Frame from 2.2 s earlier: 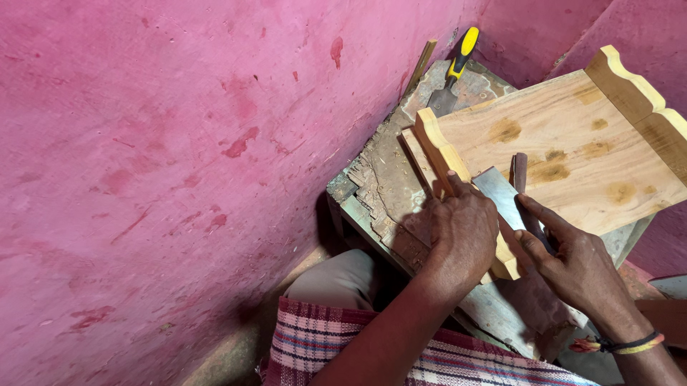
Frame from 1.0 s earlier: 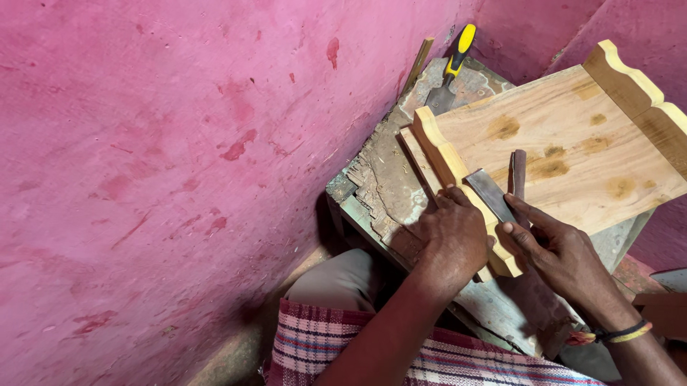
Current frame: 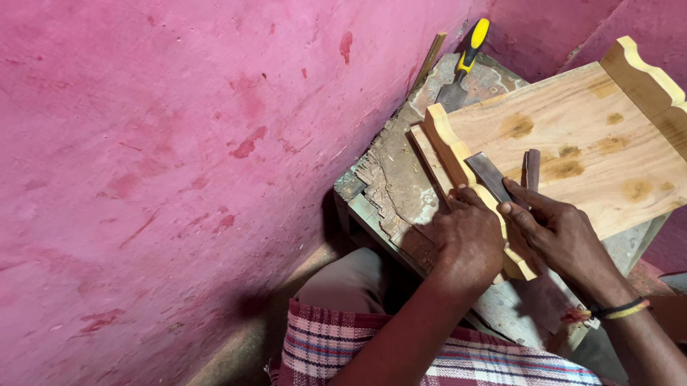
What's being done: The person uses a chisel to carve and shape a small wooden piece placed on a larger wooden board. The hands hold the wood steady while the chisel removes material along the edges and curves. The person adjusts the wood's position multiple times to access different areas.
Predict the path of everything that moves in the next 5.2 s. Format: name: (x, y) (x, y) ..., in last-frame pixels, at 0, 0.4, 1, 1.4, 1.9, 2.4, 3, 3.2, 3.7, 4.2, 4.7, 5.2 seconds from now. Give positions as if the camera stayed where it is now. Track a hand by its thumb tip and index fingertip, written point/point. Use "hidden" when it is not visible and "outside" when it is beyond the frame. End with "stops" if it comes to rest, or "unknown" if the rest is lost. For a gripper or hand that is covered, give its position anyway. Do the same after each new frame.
flat metal chisel blade: (496, 184) (503, 157) (542, 226) (533, 244) (527, 245) (528, 241) (509, 211) (523, 229) (516, 213) (506, 205) (511, 213) (517, 219)
left hand: (498, 243)/(458, 186) (486, 242)/(463, 184) (516, 274)/(481, 209) (541, 301)/(496, 228) (542, 307)/(499, 235) (548, 309)/(500, 236) (520, 268)/(483, 201) (524, 282)/(493, 223) (517, 250)/(490, 202) (508, 255)/(482, 201) (513, 258)/(488, 208) (522, 259)/(494, 208)
right hand: (504, 208)/(513, 185) (514, 186)/(521, 155) (549, 264)/(562, 227) (548, 280)/(559, 238) (540, 286)/(548, 243) (547, 282)/(555, 240) (522, 246)/(531, 207) (538, 267)/(548, 229) (532, 250)/(541, 211) (521, 241)/(529, 203) (528, 250)/(534, 211) (535, 256)/(541, 217)

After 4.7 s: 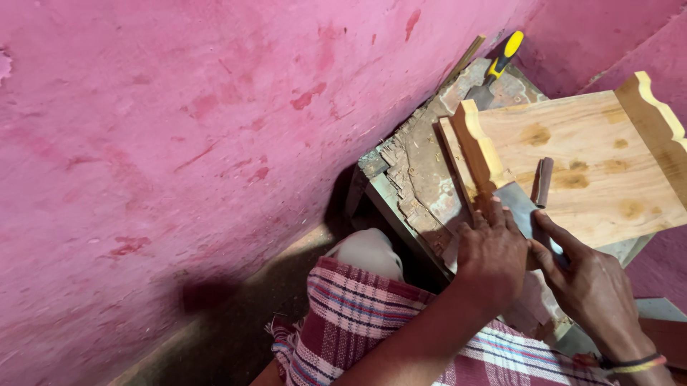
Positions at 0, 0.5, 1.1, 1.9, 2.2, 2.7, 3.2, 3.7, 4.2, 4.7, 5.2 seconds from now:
flat metal chisel blade: (524, 214) (530, 220) (530, 221) (529, 218) (524, 212) (527, 217) (539, 235) (535, 233) (536, 233) (530, 223) (534, 225)
left hand: (519, 255)/(504, 206) (528, 257)/(510, 207) (527, 279)/(507, 239) (523, 251)/(509, 204) (514, 255)/(504, 201) (523, 261)/(509, 220) (544, 304)/(520, 241) (543, 332)/(516, 237) (537, 300)/(516, 236) (539, 290)/(512, 226) (538, 293)/(516, 230)
right hand: (534, 249)/(543, 217) (540, 256)/(549, 222) (535, 259)/(549, 228) (534, 253)/(546, 222) (535, 248)/(546, 220) (534, 249)/(547, 218) (553, 277)/(560, 241) (548, 276)/(558, 239) (546, 276)/(557, 238) (539, 261)/(551, 226) (548, 267)/(559, 231)

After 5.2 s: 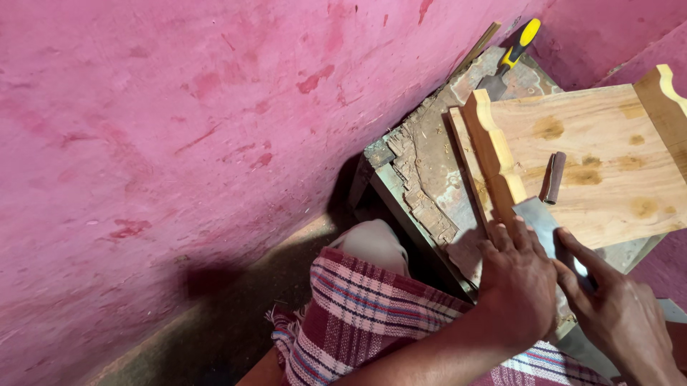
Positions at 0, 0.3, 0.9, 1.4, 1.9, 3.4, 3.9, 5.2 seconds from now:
flat metal chisel blade: (543, 229) (549, 242) (548, 240) (549, 240) (549, 241) (546, 237) (534, 210) (530, 203)
left hand: (545, 299)/(524, 234) (554, 308)/(529, 251) (556, 316)/(527, 247) (557, 318)/(530, 250) (554, 304)/(532, 240) (556, 312)/(528, 244) (538, 268)/(518, 202) (530, 256)/(516, 204)
right hand: (556, 273)/(569, 236) (563, 289)/(575, 251) (561, 287)/(576, 250) (560, 284)/(575, 249) (562, 283)/(573, 247) (554, 281)/(571, 248) (542, 242)/(556, 213) (536, 241)/(548, 209)

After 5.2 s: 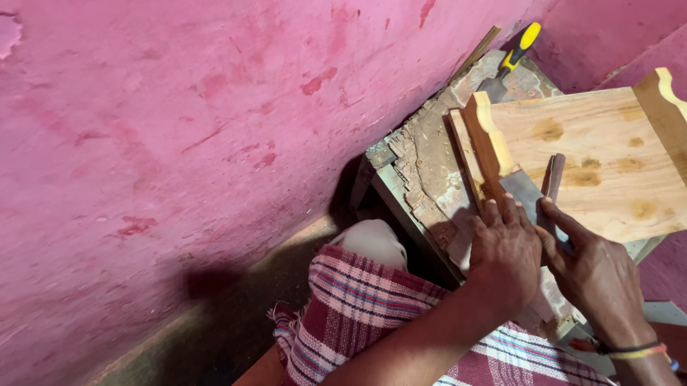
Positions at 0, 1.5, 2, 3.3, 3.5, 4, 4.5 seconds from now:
flat metal chisel blade: (530, 202) (537, 217) (543, 233) (539, 232) (534, 218) stops
left hand: (531, 254)/(516, 202) (535, 274)/(522, 220) (544, 312)/(527, 235) (544, 305)/(526, 233) (536, 286)/(519, 218) (542, 295)/(524, 227) (538, 286)/(523, 221)
right hand: (536, 240)/(548, 208) (546, 261)/(557, 216) (554, 295)/(564, 233) (557, 288)/(557, 232) (551, 269)/(551, 220) (557, 276)/(558, 222) (554, 268)/(554, 217)

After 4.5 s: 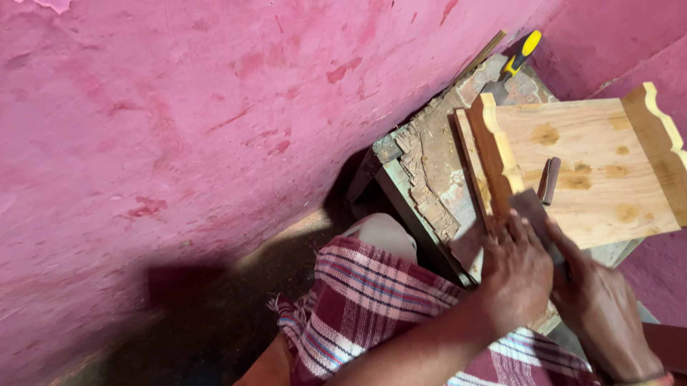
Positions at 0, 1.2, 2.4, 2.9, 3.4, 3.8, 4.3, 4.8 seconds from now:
flat metal chisel blade: (536, 221) (535, 219) (532, 210) (530, 208) (530, 202) (526, 203) (551, 220) (555, 249)
left hand: (535, 285)/(524, 223) (528, 273)/(521, 213) (522, 265)/(517, 203) (521, 260)/(514, 202) (520, 255)/(514, 199) (520, 250)/(511, 194) (561, 268)/(539, 247) (554, 296)/(545, 233)
right hand: (551, 269)/(554, 220) (547, 270)/(552, 218) (542, 260)/(547, 209) (535, 259)/(543, 206) (535, 254)/(540, 206) (532, 249)/(535, 201) (556, 262)/(569, 220) (566, 288)/(562, 257)

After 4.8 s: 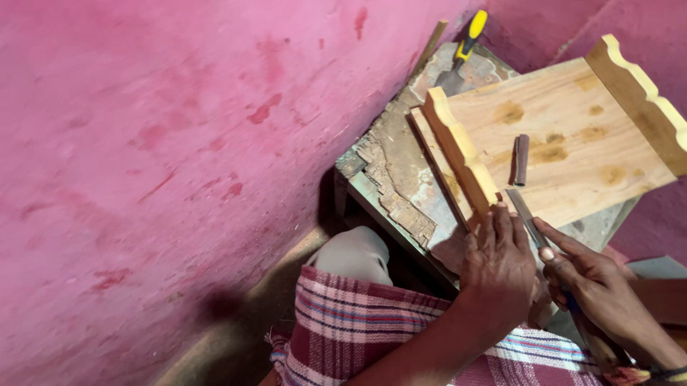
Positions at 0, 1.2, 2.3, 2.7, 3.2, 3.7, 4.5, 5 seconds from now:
flat metal chisel blade: (530, 223) (514, 217) (506, 200) (508, 192) (501, 191) (528, 230) (514, 220) (514, 225)
left hand: (532, 274)/(509, 214) (507, 272)/(501, 221) (503, 269)/(497, 223) (504, 268)/(500, 222) (504, 265)/(495, 218) (524, 268)/(494, 204) (530, 279)/(511, 223) (520, 279)/(508, 223)
right hand: (548, 260)/(540, 229) (529, 247)/(527, 228) (523, 232)/(522, 213) (517, 222)/(519, 198) (518, 217)/(514, 198) (548, 256)/(534, 239) (538, 255)/(530, 239) (534, 251)/(526, 234)

